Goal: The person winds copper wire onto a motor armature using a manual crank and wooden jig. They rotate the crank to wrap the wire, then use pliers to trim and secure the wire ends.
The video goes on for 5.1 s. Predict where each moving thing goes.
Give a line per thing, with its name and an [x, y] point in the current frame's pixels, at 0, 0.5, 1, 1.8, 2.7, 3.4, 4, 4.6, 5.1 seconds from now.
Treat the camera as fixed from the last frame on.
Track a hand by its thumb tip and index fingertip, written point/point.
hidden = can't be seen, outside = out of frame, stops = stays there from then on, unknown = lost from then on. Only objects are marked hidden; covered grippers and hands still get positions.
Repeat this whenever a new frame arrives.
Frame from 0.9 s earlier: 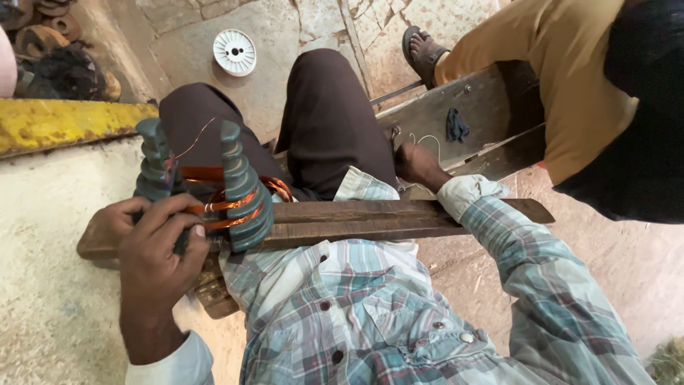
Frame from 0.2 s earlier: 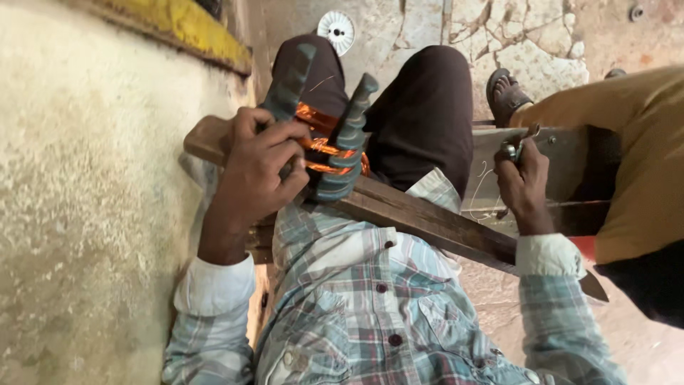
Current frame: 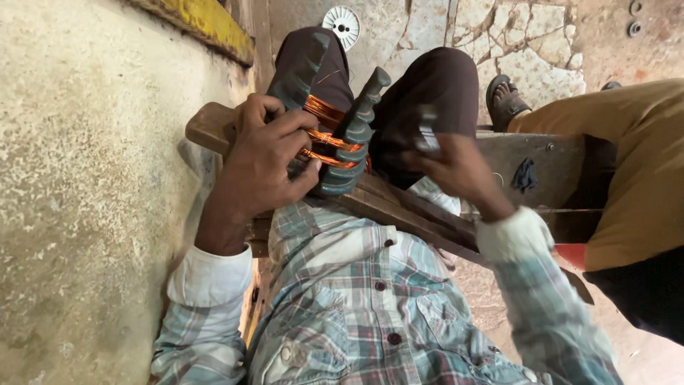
wooden winding jig with copper coils: [344, 184] [344, 189] [344, 185] [355, 177] [353, 179] [350, 172] [353, 168] [363, 173] [357, 172]
metal ring spanner: [426, 134] [383, 149] [387, 128] [489, 152] [434, 184] [384, 186] [376, 190] [419, 149] [347, 267]
metal open-end spanner: hidden hidden hidden [476, 146] [403, 170] [359, 164] [351, 172] [350, 164] [344, 155]
left hand: [315, 164]/[303, 151] [322, 175]/[309, 159] [328, 166]/[312, 151] [351, 153]/[339, 132] [346, 148]/[347, 131] [330, 149]/[348, 139] [337, 166]/[354, 154] [340, 159]/[353, 157] [350, 168]/[346, 154]
right hand: [413, 160]/[416, 159] [365, 166]/[355, 157] [379, 138]/[378, 142] [489, 140]/[488, 137] [391, 169]/[385, 151] [351, 175]/[355, 161] [346, 184]/[352, 173] [368, 169]/[375, 156] [348, 310]/[322, 309]

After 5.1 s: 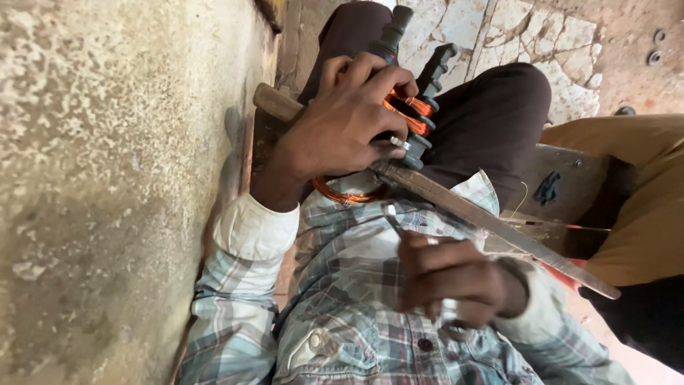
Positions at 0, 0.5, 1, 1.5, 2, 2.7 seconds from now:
metal ring spanner: [423, 267] [424, 235] [427, 236] [420, 234] [471, 214] [493, 182]
metal open-end spanner: [398, 143] [388, 138] [383, 136] [377, 133] stops
left hand: [401, 157]/[400, 142] [393, 158]/[390, 140] [390, 157]/[389, 137] [387, 155]/[386, 137] stops
right hand: [431, 316]/[386, 308] [433, 288]/[414, 276] [442, 285]/[423, 272] [409, 276]/[413, 271] [513, 172]/[494, 188] [486, 225]/[465, 208]

